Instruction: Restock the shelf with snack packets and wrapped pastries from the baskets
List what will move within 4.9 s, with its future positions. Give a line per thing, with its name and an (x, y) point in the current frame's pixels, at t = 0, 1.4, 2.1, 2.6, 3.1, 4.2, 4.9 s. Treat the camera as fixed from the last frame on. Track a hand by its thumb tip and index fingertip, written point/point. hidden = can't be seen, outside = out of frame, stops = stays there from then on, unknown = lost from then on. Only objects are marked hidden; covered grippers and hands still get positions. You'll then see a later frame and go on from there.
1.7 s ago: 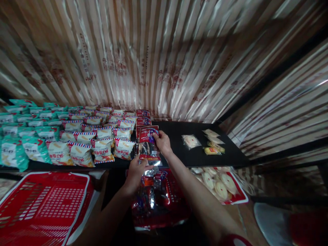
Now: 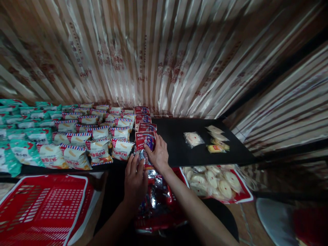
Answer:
red and silver snack packet: (145, 148) (158, 151) stops
red and silver snack packet: hidden (186, 168) (170, 149) (146, 135) (145, 136) (145, 137) (145, 142)
left hand: (145, 171)/(145, 160) (156, 151)/(153, 142) (157, 161)/(154, 152) (153, 165)/(153, 158) (150, 165)/(151, 159) (151, 166)/(151, 161) (146, 174)/(149, 168)
right hand: (146, 145)/(155, 134) (199, 159)/(203, 158) (182, 136)/(182, 134) (151, 123)/(150, 121) (149, 126)/(145, 124) (151, 128)/(147, 125) (152, 132)/(147, 131)

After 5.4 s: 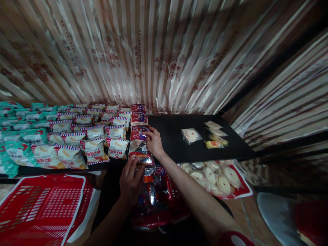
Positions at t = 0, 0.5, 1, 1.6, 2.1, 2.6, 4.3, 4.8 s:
left hand: (141, 171)/(144, 166) (142, 170)/(145, 166) (144, 171)/(145, 163) (147, 172)/(145, 160) (146, 172)/(146, 161) (145, 164)/(142, 152) unknown
right hand: (148, 137)/(142, 134) (150, 138)/(144, 136) (152, 140)/(147, 135) (149, 144)/(147, 140) (150, 142)/(149, 136) (156, 145)/(155, 140) (160, 182)/(160, 179) (162, 182)/(165, 181)

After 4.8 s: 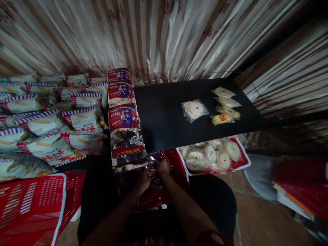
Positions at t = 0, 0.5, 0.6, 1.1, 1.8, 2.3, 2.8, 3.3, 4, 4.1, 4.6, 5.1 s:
red and silver snack packet: (154, 169) (166, 169) (172, 179) (187, 202) (159, 162) (124, 118) (125, 113) (122, 111) (121, 113) (121, 113) (121, 115) (123, 119)
left hand: (150, 178)/(152, 177) (158, 180)/(155, 172) (161, 185)/(158, 178) (178, 215)/(172, 205) (141, 199)/(133, 169) (119, 164)/(122, 143) (122, 158)/(123, 143) (122, 156)/(121, 140) (122, 156)/(120, 140) (123, 156)/(120, 141) (125, 164)/(123, 148) (129, 179)/(117, 163)
right hand: (158, 161)/(161, 159) (167, 180)/(167, 178) (174, 191)/(174, 188) (208, 214)/(199, 198) (174, 153)/(170, 146) (128, 107)/(135, 95) (127, 103)/(132, 94) (130, 106)/(131, 98) (118, 112)/(121, 103) (117, 111)/(121, 103) (132, 111)/(132, 102) (143, 146)/(147, 142)

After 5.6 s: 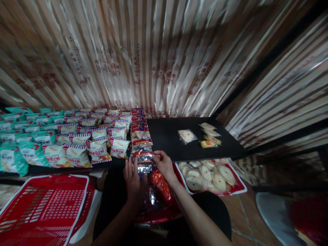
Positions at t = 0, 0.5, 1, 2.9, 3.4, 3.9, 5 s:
red and silver snack packet: hidden hidden hidden hidden (147, 195) (161, 201) (178, 191)
left hand: (144, 172)/(136, 160) (143, 170)/(140, 158) (144, 166)/(145, 156) unknown
right hand: (153, 154)/(154, 154) (154, 157)/(153, 158) (141, 144)/(140, 137) unknown

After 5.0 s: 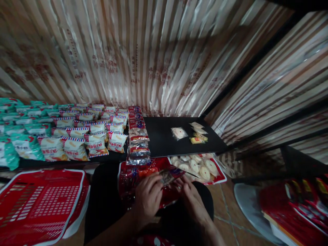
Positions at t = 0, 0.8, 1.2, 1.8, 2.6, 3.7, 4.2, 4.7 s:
red and silver snack packet: (172, 177) (153, 160) (142, 136) (138, 139) (138, 138) (140, 139) stops
red and silver snack packet: hidden hidden hidden hidden hidden hidden (143, 186) (148, 180)
left hand: (159, 187)/(165, 185) (144, 163)/(141, 153) (135, 146)/(133, 138) (136, 149)/(136, 142) (138, 149)/(136, 141) (144, 179)/(149, 175) (143, 186)/(143, 189) (143, 188)/(144, 184)
right hand: (183, 182)/(176, 176) (155, 149)/(155, 146) (144, 133)/(152, 123) (143, 136)/(143, 129) (139, 136)/(141, 130) (164, 143)/(162, 141) unknown

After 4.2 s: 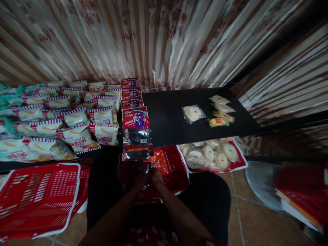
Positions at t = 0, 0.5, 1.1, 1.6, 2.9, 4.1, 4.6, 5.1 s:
red and silver snack packet: (147, 174) (152, 169) (190, 204) (178, 221) (134, 88) (131, 89) (129, 88) (128, 90)
left hand: (148, 175)/(147, 177) (147, 177)/(148, 172) (160, 184)/(162, 181) (170, 213)/(168, 174) (138, 112)/(138, 102) (141, 111)/(141, 104) (142, 112)/(142, 104) (159, 133)/(152, 114)

